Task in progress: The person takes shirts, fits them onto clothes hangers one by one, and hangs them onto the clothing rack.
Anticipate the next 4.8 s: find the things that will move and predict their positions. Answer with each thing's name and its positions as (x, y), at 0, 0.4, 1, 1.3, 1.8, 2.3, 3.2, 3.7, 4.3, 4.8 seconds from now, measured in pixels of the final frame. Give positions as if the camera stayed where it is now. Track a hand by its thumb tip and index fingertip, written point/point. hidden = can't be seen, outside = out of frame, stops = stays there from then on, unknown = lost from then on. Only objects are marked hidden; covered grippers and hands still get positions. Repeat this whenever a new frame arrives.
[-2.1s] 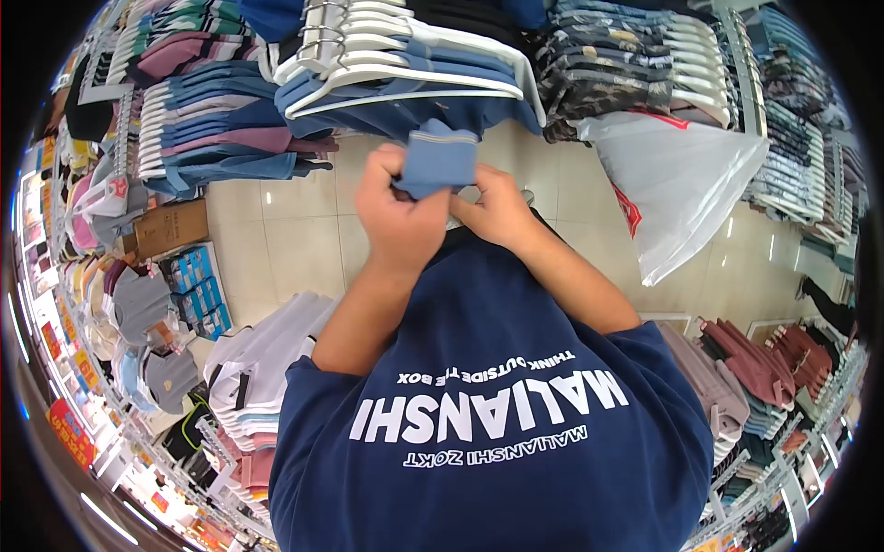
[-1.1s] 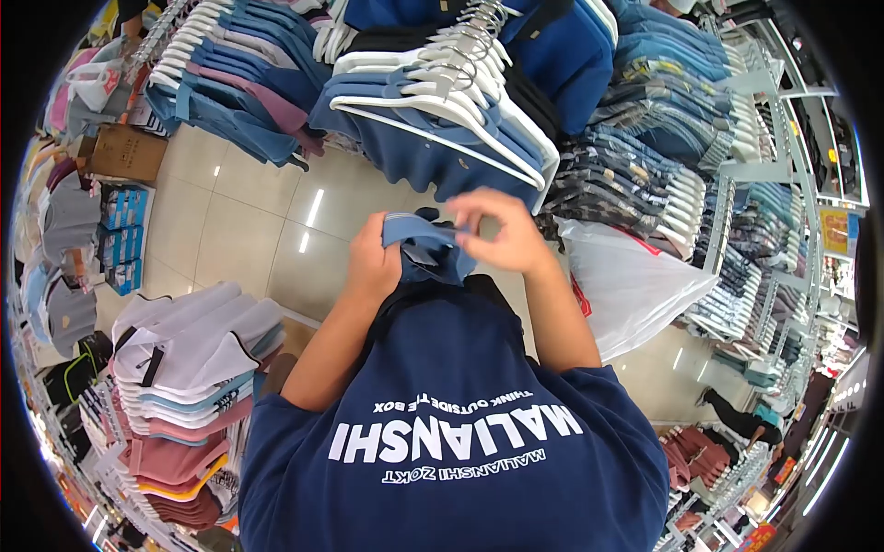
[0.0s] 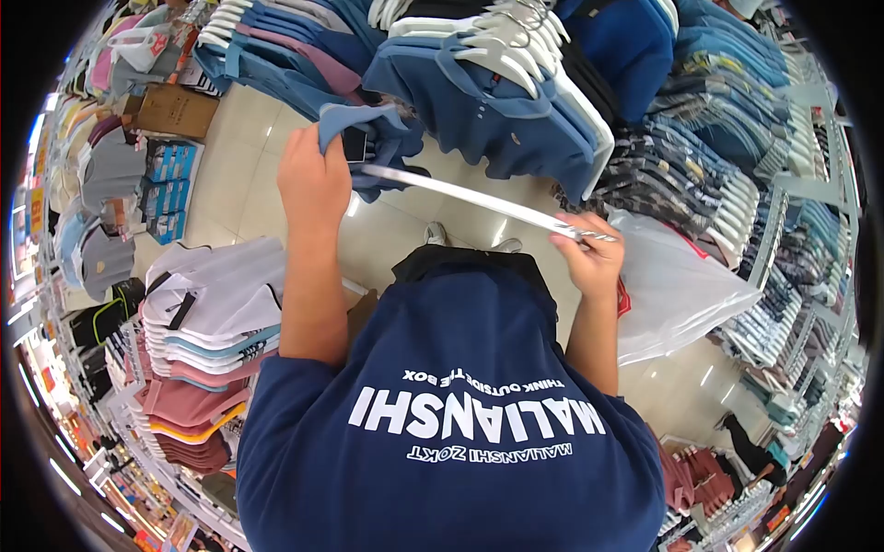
blue polo shirt: (370, 146) (415, 183) (451, 206) (411, 210) (421, 195) (421, 206) (385, 224) (413, 197) (460, 181) (483, 159)
white plastic hanger: (490, 204) (477, 213) (510, 216) (456, 204) (456, 169) (444, 208) (378, 226) (397, 159) (482, 163) (491, 97)
left hand: (335, 133)/(332, 126) (467, 189)/(460, 128) (436, 237)/(437, 206) (398, 215)/(390, 189) (391, 165)/(368, 152) (401, 212)/(374, 189) (293, 208)/(286, 194) (331, 179)/(313, 166) (417, 153)/(428, 151) (391, 115)/(390, 102)
right hand: (553, 234)/(559, 216) (484, 229)/(490, 210) (531, 204)/(526, 193) (530, 213)/(508, 213) (527, 222)/(539, 201) (517, 248)/(513, 218) (544, 241)/(542, 240) (546, 254)/(555, 259) (532, 217)/(539, 201) (535, 147)/(546, 137)

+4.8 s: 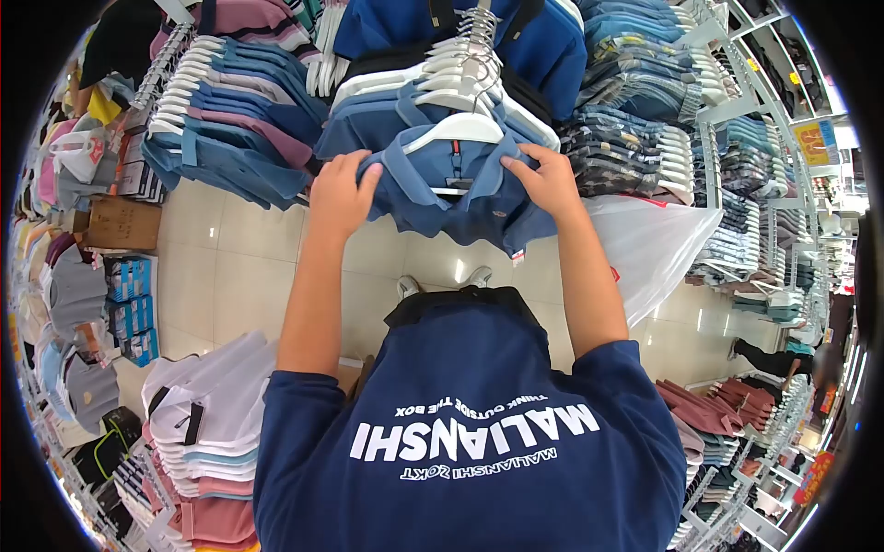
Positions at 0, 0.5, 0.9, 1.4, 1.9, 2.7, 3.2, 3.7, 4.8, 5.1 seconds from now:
blue polo shirt: (449, 193) (436, 180) (428, 170) (428, 170) (428, 170) (428, 170) (428, 170) (428, 170) hidden hidden
gray leaf-print shirt: hidden hidden hidden (629, 234) (624, 218) (725, 316) (714, 328) (716, 345) (739, 332) (751, 330)
white plastic bag with red logo: (645, 248) (645, 248) (645, 248) (631, 229) (621, 220) (660, 247) stops
left hand: (375, 166)/(369, 155) (390, 173)/(375, 135) (381, 291)/(369, 275) (426, 291)/(415, 287) (543, 300)/(523, 284) (691, 317)/(689, 306) (713, 353)/(712, 343) (721, 357)/(723, 349) (729, 336)/(731, 335) (753, 322)/(749, 325)
right hand: (506, 163)/(510, 152) (514, 186)/(526, 165) (657, 269)/(663, 272) (614, 249)/(630, 244) (621, 229)/(628, 218) (749, 389)/(741, 392) (718, 371)/(729, 347) (709, 376)/(713, 369) (747, 338)/(745, 340) (749, 329)/(751, 326)

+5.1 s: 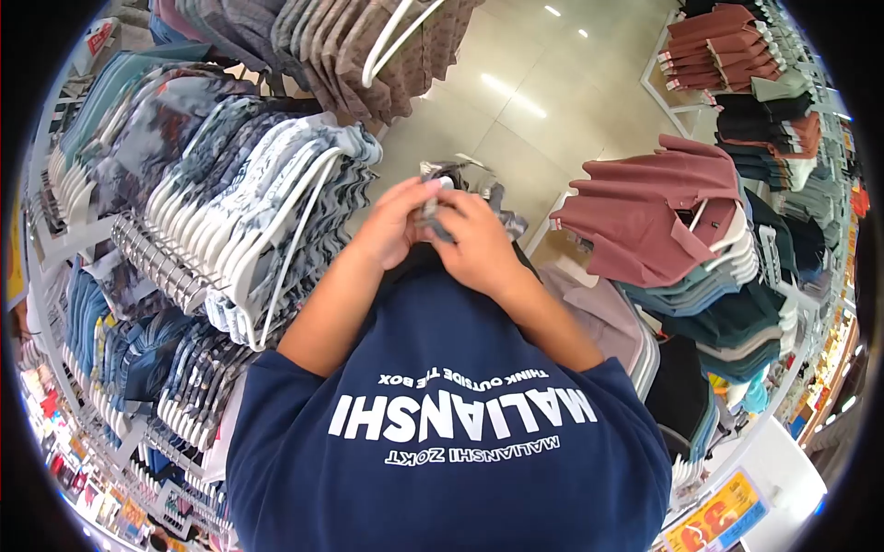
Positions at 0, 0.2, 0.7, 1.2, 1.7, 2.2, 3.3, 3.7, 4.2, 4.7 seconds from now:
gray leaf-print shirt: (456, 200) (448, 157) (433, 115) (471, 75) (499, 42) (494, 44) (446, 87) (399, 114) (404, 108) (467, 88)
white plastic hanger: (394, 30) (394, 30) (394, 30) (394, 30) (394, 30) (394, 30) outside outside (480, 16) (507, 24)
left hand: (434, 186)/(446, 187) (456, 140)/(463, 135) (471, 71)/(485, 95) (442, 31)/(435, 18) (492, 28)/(486, 20) outside (463, 38)/(436, 34) (382, 79)/(375, 78) (481, 8)/(446, 5) (504, 25)/(474, 17)
right hand: (433, 231)/(435, 208) (467, 217)/(460, 182) (493, 80)/(485, 39) (505, 37)/(504, 29) outside outside outside outside (510, 10)/outside (503, 7)/outside

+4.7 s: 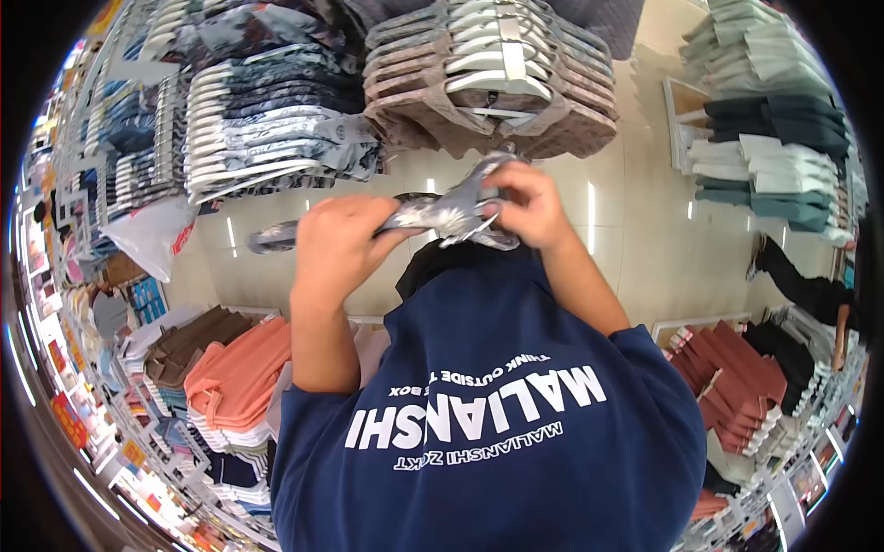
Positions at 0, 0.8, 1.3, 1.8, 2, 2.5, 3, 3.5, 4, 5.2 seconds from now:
gray leaf-print shirt: (435, 214) (394, 191) (391, 192) (424, 191) (474, 170) (485, 162) (446, 140) (449, 151) stops
white plastic hanger: (463, 221) (395, 190) (380, 171) (423, 183) (487, 168) (494, 121) (497, 112) (534, 104) (534, 104) hidden
white plastic bag with red logo: (152, 235) (152, 235) (152, 235) (152, 235) (152, 235) (152, 235) (152, 235) (152, 235) (152, 235) (178, 228)
left hand: (411, 234)/(393, 210) (318, 234)/(305, 221) (312, 212)/(305, 205) (367, 205)/(371, 184) (433, 185)/(446, 167) (412, 160)/(411, 142) (369, 197)/(349, 183) (305, 266)/(300, 257) (207, 284)/(205, 279) (183, 230)/(181, 223)
right hand: (483, 205)/(483, 186) (525, 165)/(531, 158) (537, 173)/(543, 173) (566, 185)/(571, 167) (553, 187)/(548, 168) (556, 145)/(551, 128) (559, 143)/(564, 130) (559, 156)/(594, 166) (360, 205)/(370, 205) (283, 195)/(297, 197)

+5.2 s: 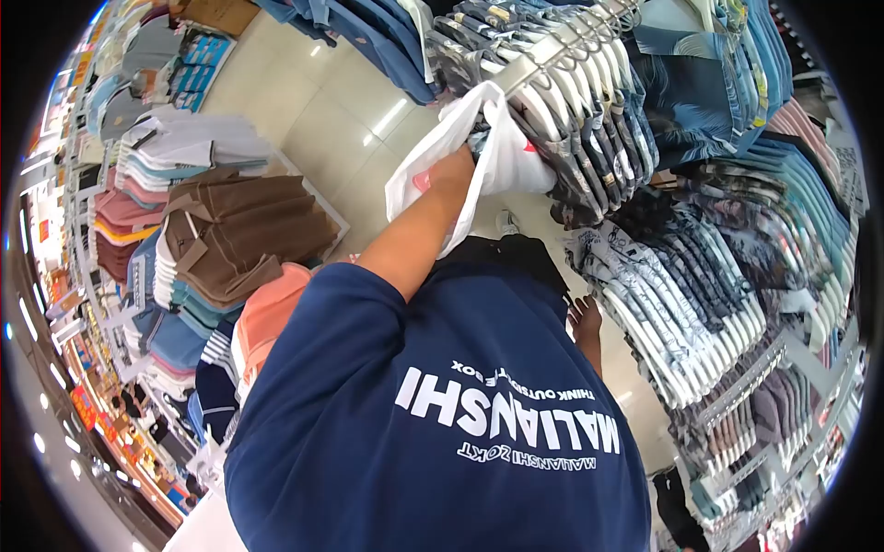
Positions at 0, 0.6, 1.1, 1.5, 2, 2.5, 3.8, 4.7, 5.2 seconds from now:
blue and white tie-dye shirt: hidden (367, 163) (382, 237) (495, 355) (582, 420) (548, 428) (592, 386) (581, 373) (570, 363)
white plastic bag with red logo: (463, 163) (387, 153) (387, 153) (437, 160) (445, 157) (465, 170) stops
left hand: (472, 181)/(463, 152) (366, 204)/(357, 190) (318, 311)/(307, 253) (407, 222)/(407, 164) (415, 215)/(422, 168) (360, 268)/(380, 241) (551, 334)/(567, 329) (548, 329)/(543, 329) (586, 345)/(596, 336)
right hand: (589, 295)/(583, 294) (424, 278)/(461, 231) (446, 256)/(444, 213) (524, 316)/(525, 242) outside/(708, 530) (590, 540)/(624, 542) (622, 409)/(631, 393) (610, 396)/(620, 377) (579, 402)/(586, 382)

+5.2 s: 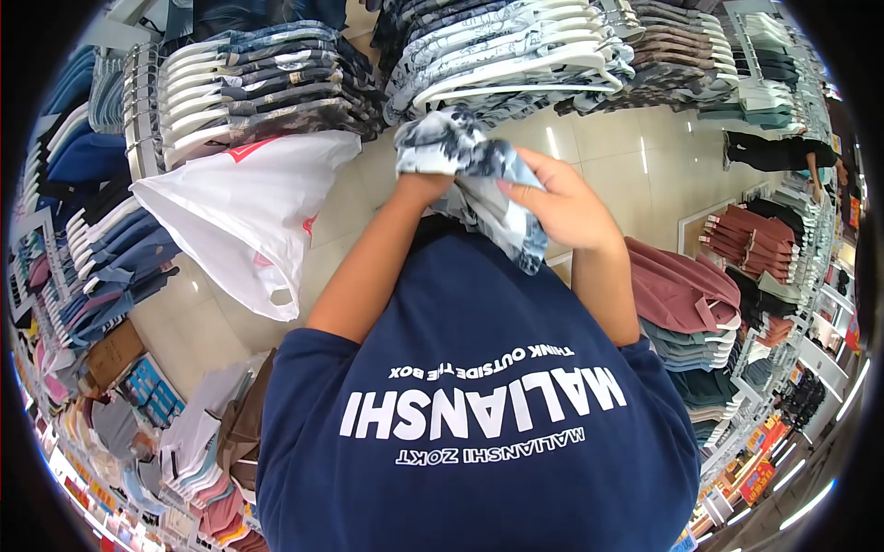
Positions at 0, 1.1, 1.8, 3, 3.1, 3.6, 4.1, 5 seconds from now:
blue and white tie-dye shirt: (470, 172) (494, 159) (432, 161) (464, 133) (440, 150) (443, 185) (410, 203) (419, 158)
white plastic hanger: (539, 69) (539, 69) (538, 60) (508, 176) (488, 179) (480, 193) (416, 192) (363, 153)
left hand: (474, 148)/(473, 133) (429, 156)/(426, 147) (391, 145)/(395, 152) (445, 131)/(430, 115) (495, 158)/(487, 137) (438, 222)/(445, 187) (372, 246)/(354, 226) (333, 213)/(321, 188)
right hand: (499, 177)/(479, 160) (549, 174)/(533, 136) (600, 64)/(617, 48) (567, 188)/(568, 162) (518, 190)/(519, 170) (517, 216)/(491, 153) (542, 129)/(502, 135) (538, 160)/(527, 111)

